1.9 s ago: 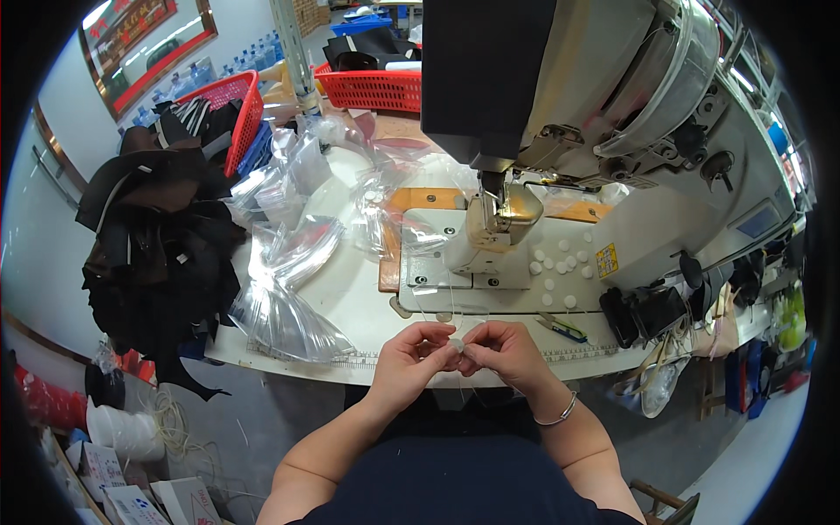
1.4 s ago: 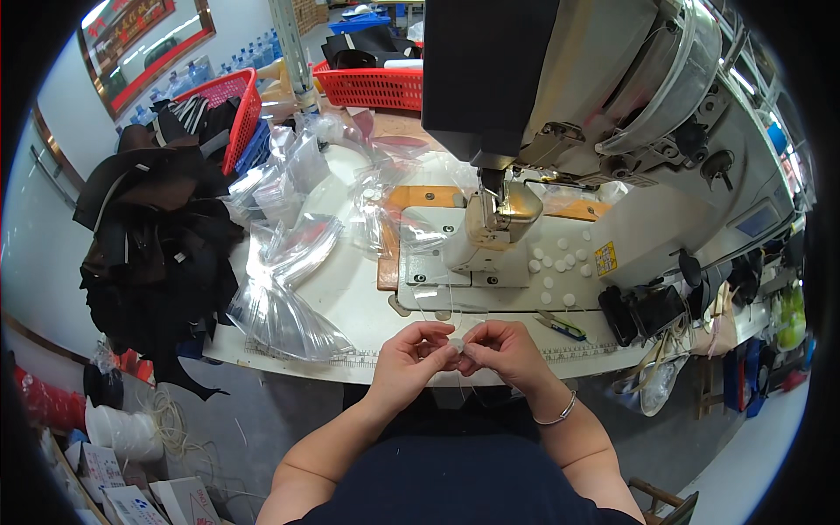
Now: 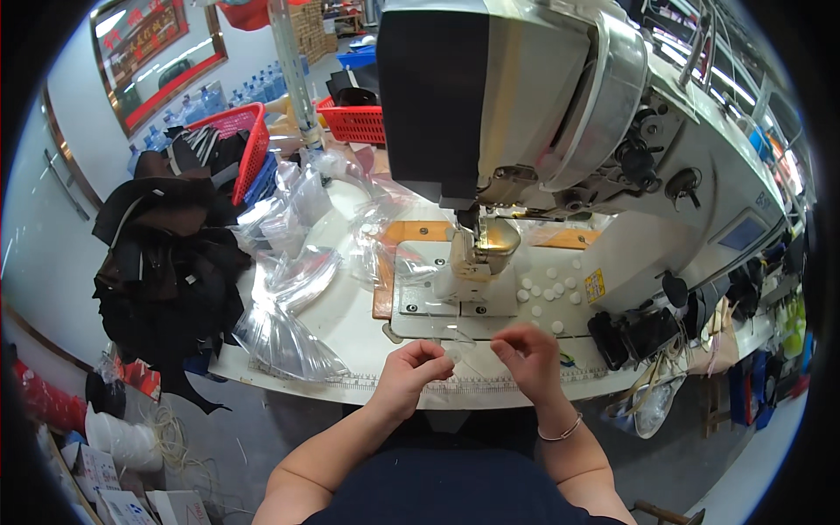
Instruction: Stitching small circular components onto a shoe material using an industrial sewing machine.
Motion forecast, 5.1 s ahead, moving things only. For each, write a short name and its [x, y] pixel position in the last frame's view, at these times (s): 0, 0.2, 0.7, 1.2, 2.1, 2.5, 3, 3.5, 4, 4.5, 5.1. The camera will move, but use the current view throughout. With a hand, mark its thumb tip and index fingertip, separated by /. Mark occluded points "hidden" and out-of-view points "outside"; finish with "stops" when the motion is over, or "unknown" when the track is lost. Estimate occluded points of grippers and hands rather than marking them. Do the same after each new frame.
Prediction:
clear plastic shoe piece: [461, 354] [459, 356] [436, 330] [448, 283] [474, 262] [475, 264] [478, 269] [473, 267] [479, 265] [484, 264] [468, 260]
small white disc: [453, 356] [458, 357] [429, 321] [442, 277] hidden hidden hidden hidden hidden hidden hidden
left hand: [447, 360]/[446, 357] [453, 363]/[450, 360] [418, 316]/[416, 311] [435, 279]/[426, 286] [468, 239]/[468, 230] [469, 238]/[472, 229] [456, 239]/[459, 240] [457, 234]/[460, 241] [459, 238]/[459, 243] [462, 243]/[458, 248] [451, 240]/[453, 218]
right hand: [488, 354]/[493, 336] [474, 350]/[479, 328] [489, 297]/[489, 292] [510, 262]/[498, 253] [539, 259]/[532, 242] [539, 257]/[532, 239] [537, 228]/[525, 202] [530, 234]/[533, 211] [526, 256]/[520, 245] [532, 243]/[527, 236] [507, 278]/[500, 262]

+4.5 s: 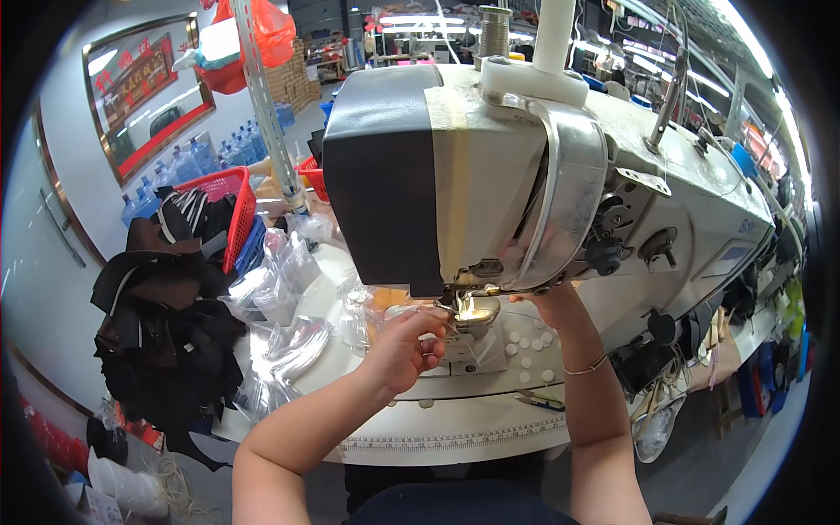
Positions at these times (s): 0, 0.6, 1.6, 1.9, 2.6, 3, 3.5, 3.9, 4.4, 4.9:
clear plastic shoe piece: [465, 331] [448, 329] [455, 330] [455, 329] [451, 335] [453, 341] [454, 335] [443, 331] [449, 332] [454, 336]
left hand: [441, 313]/[438, 317] [431, 311]/[432, 287] [448, 319]/[436, 316] [444, 316]/[427, 309] [442, 316]/[435, 321] [441, 326]/[442, 336] [426, 302]/[425, 286] [439, 311]/[442, 301] [436, 313]/[439, 312] [435, 309]/[437, 308]
right hand: [514, 298]/[507, 293] [487, 343]/[478, 330] [505, 306]/[492, 300] [503, 300]/[490, 295] [478, 364]/[468, 358] [503, 347]/[498, 343] [520, 310]/[511, 310] [472, 365]/[466, 339] [489, 332]/[480, 322] [498, 314]/[479, 312]

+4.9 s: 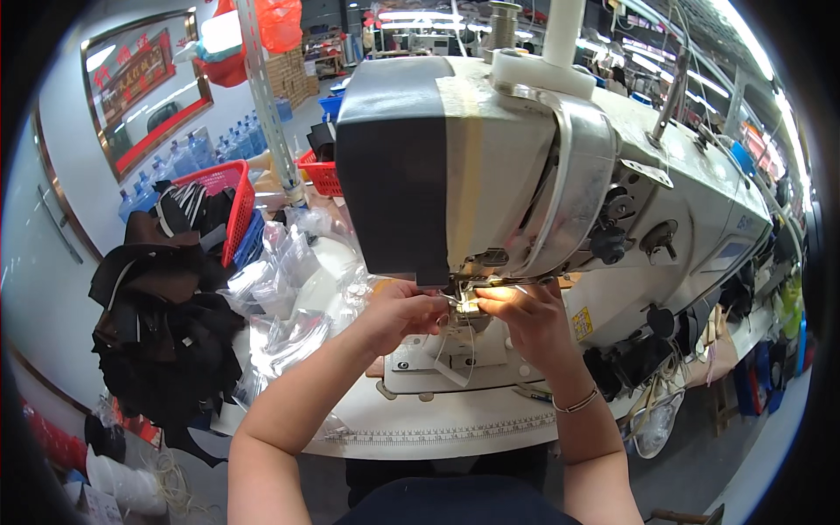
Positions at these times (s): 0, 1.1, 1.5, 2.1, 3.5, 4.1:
thread snips: [533, 391] [533, 391] [521, 398] [344, 379] [397, 403] [461, 382]
clear plastic shoe piece: [459, 328] [471, 328] [441, 307] [344, 376] [379, 400] [348, 339]
small white disc: hidden hidden [431, 291] [343, 372] [382, 399] [347, 340]
left hand: [441, 300]/[443, 300] [456, 312]/[451, 313] [418, 283]/[417, 279] [334, 382]/[335, 365] [370, 415]/[376, 414] [336, 347]/[336, 342]
right hand: [504, 307]/[485, 304] [516, 286]/[517, 276] [537, 404]/[534, 394] [371, 379]/[370, 356] [411, 413]/[412, 391] [454, 375]/[458, 362]

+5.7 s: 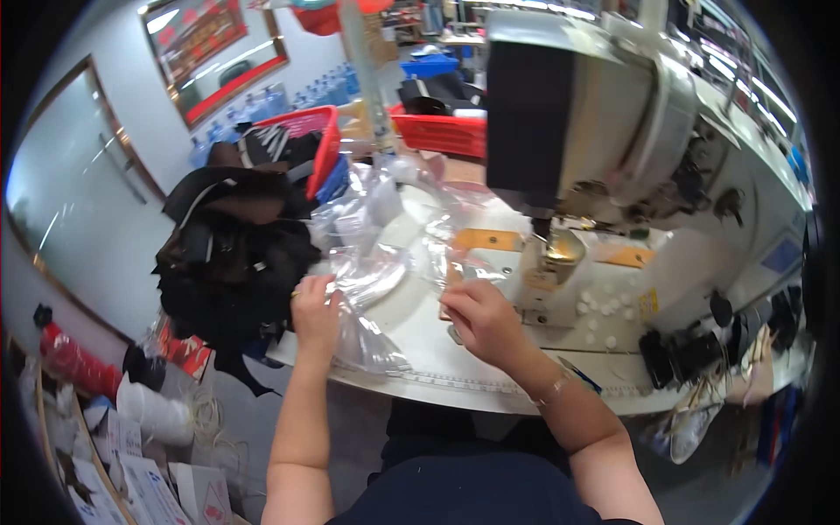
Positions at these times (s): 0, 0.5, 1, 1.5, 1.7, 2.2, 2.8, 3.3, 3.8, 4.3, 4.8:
clear plastic shoe piece: [340, 297] [424, 416] [439, 376] [453, 372] [454, 376] [455, 375] [471, 370] [465, 353] [467, 352] [463, 349] [456, 352]
left hand: [335, 297]/[332, 288] [393, 403]/[398, 406] [432, 334]/[424, 305] [433, 338]/[433, 323] [437, 340]/[437, 325] [439, 340]/[440, 328] [464, 359]/[461, 328] [446, 348]/[445, 325] [448, 345]/[450, 322] [442, 341]/[444, 318] [435, 342]/[436, 320]
right hand: [453, 315]/[450, 306] [352, 298]/[339, 277] [587, 338]/[588, 336] [681, 343]/[716, 351] [673, 338]/[715, 349] [677, 332]/[713, 330] [618, 358]/[625, 346] [662, 352]/[663, 351] [693, 353]/[696, 373] [626, 353]/[629, 347] [587, 343]/[588, 335]

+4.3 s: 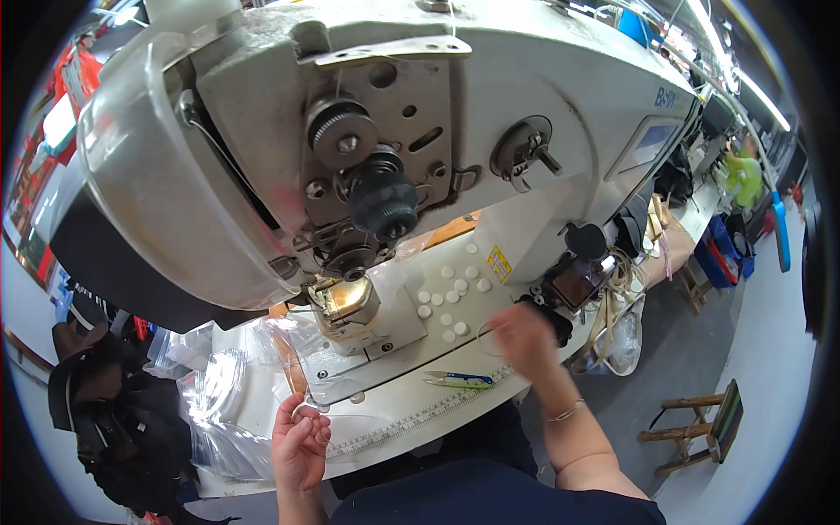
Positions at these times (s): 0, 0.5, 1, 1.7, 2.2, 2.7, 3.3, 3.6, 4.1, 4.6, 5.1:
clear plastic shoe piece: [331, 416] [327, 421] [332, 425] [336, 430] [339, 434] [340, 433] [340, 430] [346, 432] [354, 425] stops
small white disc: hidden hidden hidden hidden hidden hidden hidden [472, 271] [377, 386] [353, 414] [345, 419]
right hand: [505, 324]/[506, 318] [459, 335]/[456, 327] [472, 326]/[469, 327] [473, 324]/[473, 324] [479, 334]/[476, 331] [470, 334]/[466, 329] [474, 287]/[474, 285] [479, 274]/[477, 268] [379, 381]/[377, 372] [362, 420]/[361, 412] [359, 418]/[356, 410]

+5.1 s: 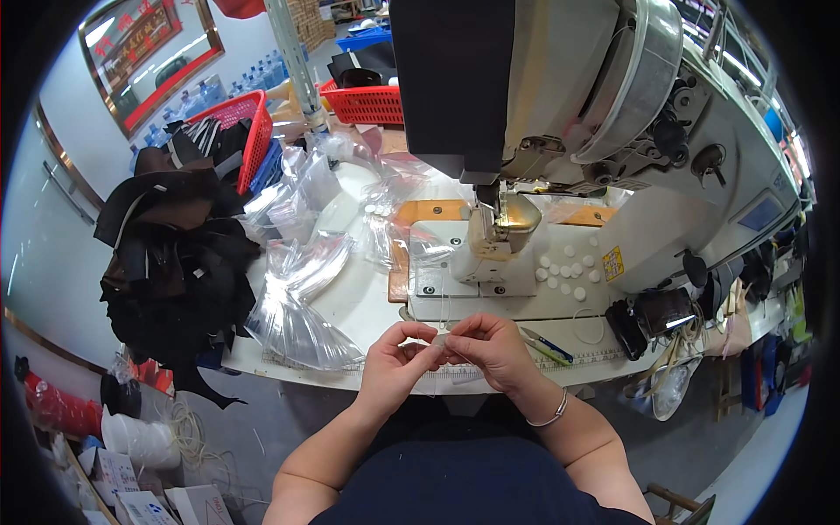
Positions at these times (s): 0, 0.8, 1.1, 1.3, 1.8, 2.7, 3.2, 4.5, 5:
clear plastic shoe piece: [442, 346] [443, 345] [450, 340] [449, 323] [483, 266] [487, 251] [491, 247] stops
small white disc: [441, 337] [442, 338] [448, 336] [445, 307] [479, 235] hidden hidden hidden hidden
left hand: [438, 349]/[433, 333] [439, 348]/[434, 333] [440, 341]/[438, 336] [436, 308]/[433, 302] [469, 232]/[469, 236] [481, 212]/[480, 207] [475, 223]/[479, 223] [479, 215]/[481, 195] [480, 215]/[481, 218]
right hand: [455, 341]/[453, 334] [453, 347]/[450, 330] [458, 341]/[459, 328] [487, 308]/[520, 276] [540, 237]/[538, 220] [552, 246]/[550, 231] [555, 222]/[542, 204] [563, 250]/[540, 219] [529, 256]/[519, 238]

